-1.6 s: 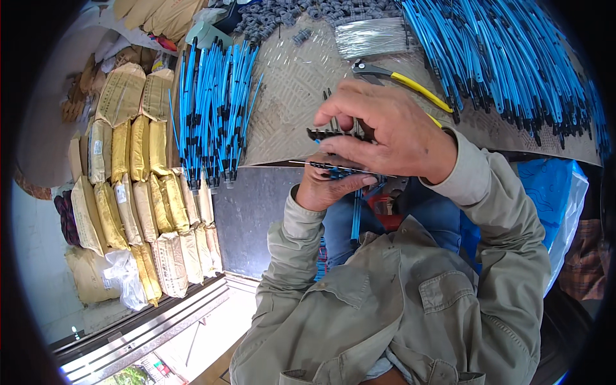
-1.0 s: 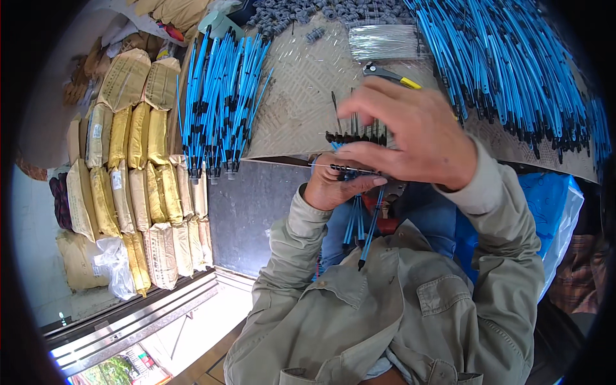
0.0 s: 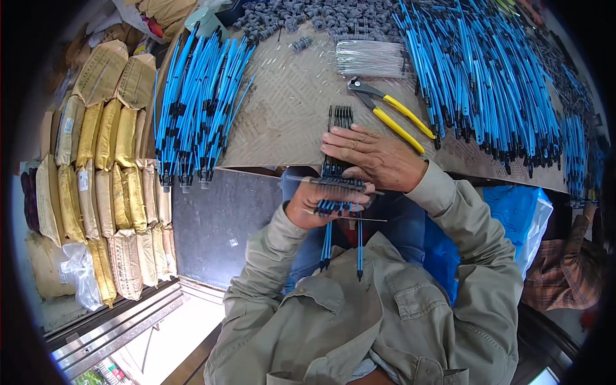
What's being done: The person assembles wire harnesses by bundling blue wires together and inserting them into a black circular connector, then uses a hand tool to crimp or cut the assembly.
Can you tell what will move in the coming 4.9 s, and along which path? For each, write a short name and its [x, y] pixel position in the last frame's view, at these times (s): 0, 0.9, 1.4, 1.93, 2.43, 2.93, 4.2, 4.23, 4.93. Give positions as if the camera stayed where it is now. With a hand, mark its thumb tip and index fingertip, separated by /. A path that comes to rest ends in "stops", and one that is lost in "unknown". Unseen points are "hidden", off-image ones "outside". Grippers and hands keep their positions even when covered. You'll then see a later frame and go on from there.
bundle of blue ribs with black tips: [338, 191] [341, 191] [340, 191] [339, 188] [344, 182] [344, 183] [318, 199] stops
thin silver wire: hidden hidden hidden hidden hidden [338, 97] [344, 109] stops
left hand: [345, 209]/[360, 195] [334, 208]/[357, 186] [311, 244]/[327, 191] [319, 197]/[351, 148] [329, 181]/[361, 150] [325, 182]/[359, 151] [306, 178]/[335, 154] stops
right hand: [350, 176]/[327, 147] [347, 177]/[326, 149] [345, 163]/[329, 132] [347, 139]/[334, 112] [385, 48]/[384, 49] [370, 101]/[364, 99] [380, 119]/[359, 111] [381, 118]/[360, 110] [386, 116]/[364, 108]

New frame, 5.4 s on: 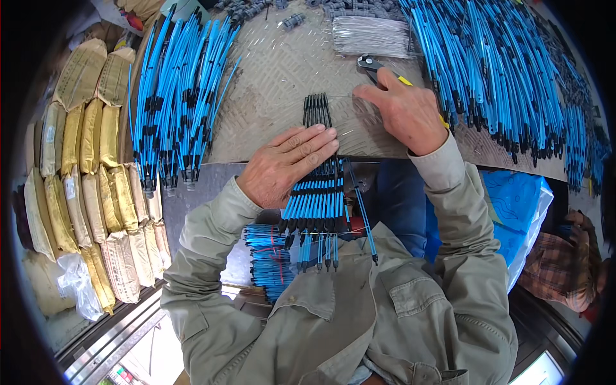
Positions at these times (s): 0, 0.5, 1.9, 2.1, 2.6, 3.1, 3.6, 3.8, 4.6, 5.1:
bundle of blue ribs with black tips: [317, 195] [320, 194] [333, 188] [333, 188] [334, 187] [320, 185] [323, 186] [326, 178] [332, 162] [425, 204]
thin silver wire: [341, 94] [337, 91] [316, 94] [314, 94] [312, 95] hidden hidden hidden hidden hidden
left hand: [295, 175]/[336, 142] [295, 175]/[336, 140] [306, 188]/[345, 145] [306, 188]/[343, 144] [314, 188]/[341, 145] [332, 192]/[346, 139] [337, 186]/[337, 121] [341, 189]/[338, 129] [337, 169]/[335, 131] [418, 218]/[420, 180]
right hand: [384, 100]/[363, 94] [378, 93]/[359, 87] [362, 88]/[346, 87] [359, 87]/[344, 85] [381, 130]/[365, 116] [342, 232]/[329, 215] [336, 210]/[335, 204] [344, 177]/[345, 171] [309, 179]/[295, 144] [431, 199]/[417, 164]

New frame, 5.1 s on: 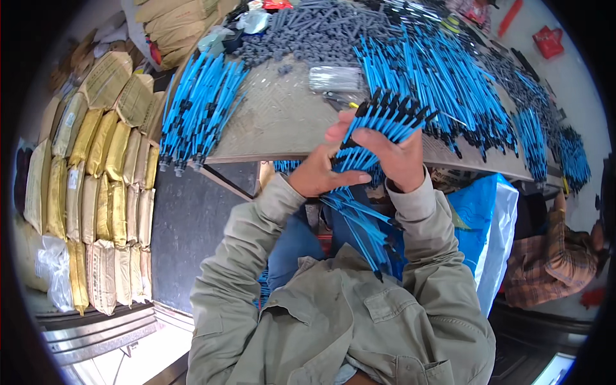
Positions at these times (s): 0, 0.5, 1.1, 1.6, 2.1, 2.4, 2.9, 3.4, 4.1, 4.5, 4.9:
bundle of blue ribs with black tips: [364, 159] [364, 196] [360, 204] [363, 208] [366, 207] [366, 206] [365, 207] [368, 205] stops
gray circular slotted connector: [285, 69] [285, 69] [289, 66] [329, 170] [337, 174] [338, 175] [337, 171] [345, 169] [351, 170] stops
left hand: [366, 182]/[365, 157] [352, 205]/[356, 201] [294, 70]/[292, 62] [314, 161]/[328, 156] [323, 164]/[336, 161] [325, 168]/[337, 162] [325, 165]/[336, 159] [343, 179]/[342, 158] [349, 187]/[346, 161] [352, 191]/[349, 164] [360, 190]/[349, 163]
right hand: [354, 133]/[344, 117] [356, 180]/[350, 175] [350, 197]/[342, 196] [351, 206]/[341, 194] [354, 205]/[345, 196] [353, 204]/[347, 194] [353, 206]/[345, 194] [356, 200]/[349, 189] [357, 202]/[352, 192] stops

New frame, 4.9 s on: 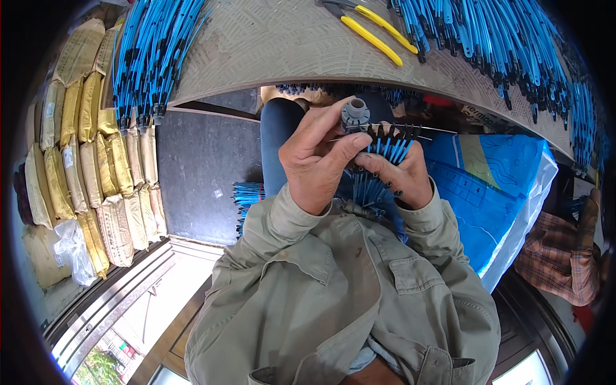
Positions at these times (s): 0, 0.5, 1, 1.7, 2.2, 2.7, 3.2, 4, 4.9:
bundle of blue ribs with black tips: [377, 168] [372, 167] [372, 168] [371, 167] [372, 166] [364, 163] [366, 169] [365, 179] [365, 187]
gray circular slotted connector: [355, 115] [349, 115] [352, 120] [337, 113] [336, 112] [332, 123] [339, 132] [336, 148] [344, 156]
left hand: [363, 141]/[348, 99] [358, 136]/[346, 104] [359, 140]/[349, 105] [338, 130]/[334, 98] [333, 128]/[334, 98] [323, 134]/[335, 105] [326, 145]/[347, 115] [324, 168]/[340, 128] [329, 170]/[349, 138]
right hand: [360, 159]/[356, 143] [358, 163]/[355, 138] [450, 148]/[431, 117] [422, 125]/[408, 122] [364, 151]/[373, 122] [352, 153]/[354, 131] [358, 165]/[352, 134] [366, 171]/[364, 152] [361, 183]/[358, 152]

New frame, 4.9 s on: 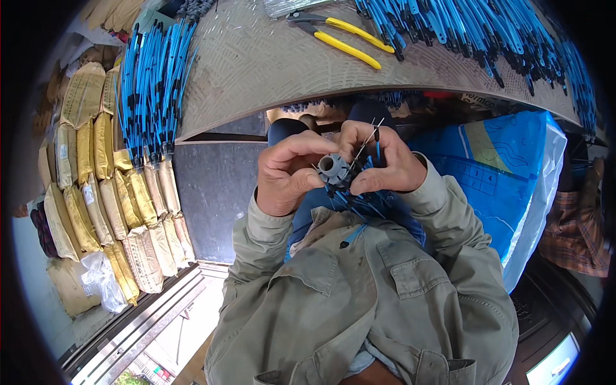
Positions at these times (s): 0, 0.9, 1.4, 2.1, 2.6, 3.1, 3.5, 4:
bundle of blue ribs with black tips: [358, 195] [392, 179] [356, 155] [360, 155] [357, 164] [345, 164] [353, 168] [349, 183]
gray circular slotted connector: [333, 169] [376, 159] [326, 124] [333, 128] [326, 136] [321, 139] [329, 164] [311, 175]
left hand: [319, 185]/[337, 151] [370, 189]/[380, 137] [323, 136]/[323, 112] [334, 139]/[333, 112] [326, 148]/[327, 116] [331, 148]/[329, 125] [348, 168]/[337, 139] [324, 183]/[323, 148]
right hand: [353, 193]/[349, 162] [360, 189]/[391, 176] [347, 164]/[357, 146] [357, 151]/[351, 138] [361, 150]/[364, 131] [363, 156]/[352, 130] [367, 173]/[359, 148] [356, 181]/[354, 167]

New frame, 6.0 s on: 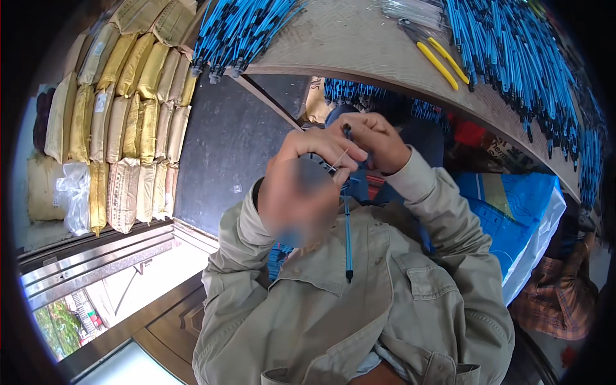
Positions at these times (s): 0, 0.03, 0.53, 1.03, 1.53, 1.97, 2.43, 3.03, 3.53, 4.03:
bundle of blue ribs with black tips: [351, 183] [353, 183] [365, 182] [341, 167] [346, 163] [343, 164] [338, 157] [330, 163] [334, 188] [338, 187]
gray circular slotted connector: [312, 173] [316, 174] [353, 183] [330, 145] [333, 144] [338, 146] [326, 137] [321, 140] [329, 164] [327, 165]
yellow-handled cutting pliers: [432, 52] [432, 52] [432, 52] [424, 43] [402, 141] [408, 138] [400, 120] [392, 129] [401, 170] [400, 172]
left hand: [351, 181]/[347, 170] [350, 181]/[346, 169] [368, 182]/[376, 167] [345, 144]/[340, 129] [346, 145]/[338, 124] [344, 151]/[339, 123] [340, 145]/[334, 119] [335, 148]/[330, 117] [361, 207]/[366, 147] [353, 208]/[358, 147]
right hand: [347, 119]/[329, 144] [343, 120]/[325, 146] [347, 154]/[339, 158] [431, 57]/[442, 55] [432, 139]/[414, 117] [442, 137]/[422, 109] [406, 91]/[406, 82] [405, 129]/[408, 102] [419, 208]/[409, 164] [426, 181]/[420, 138]

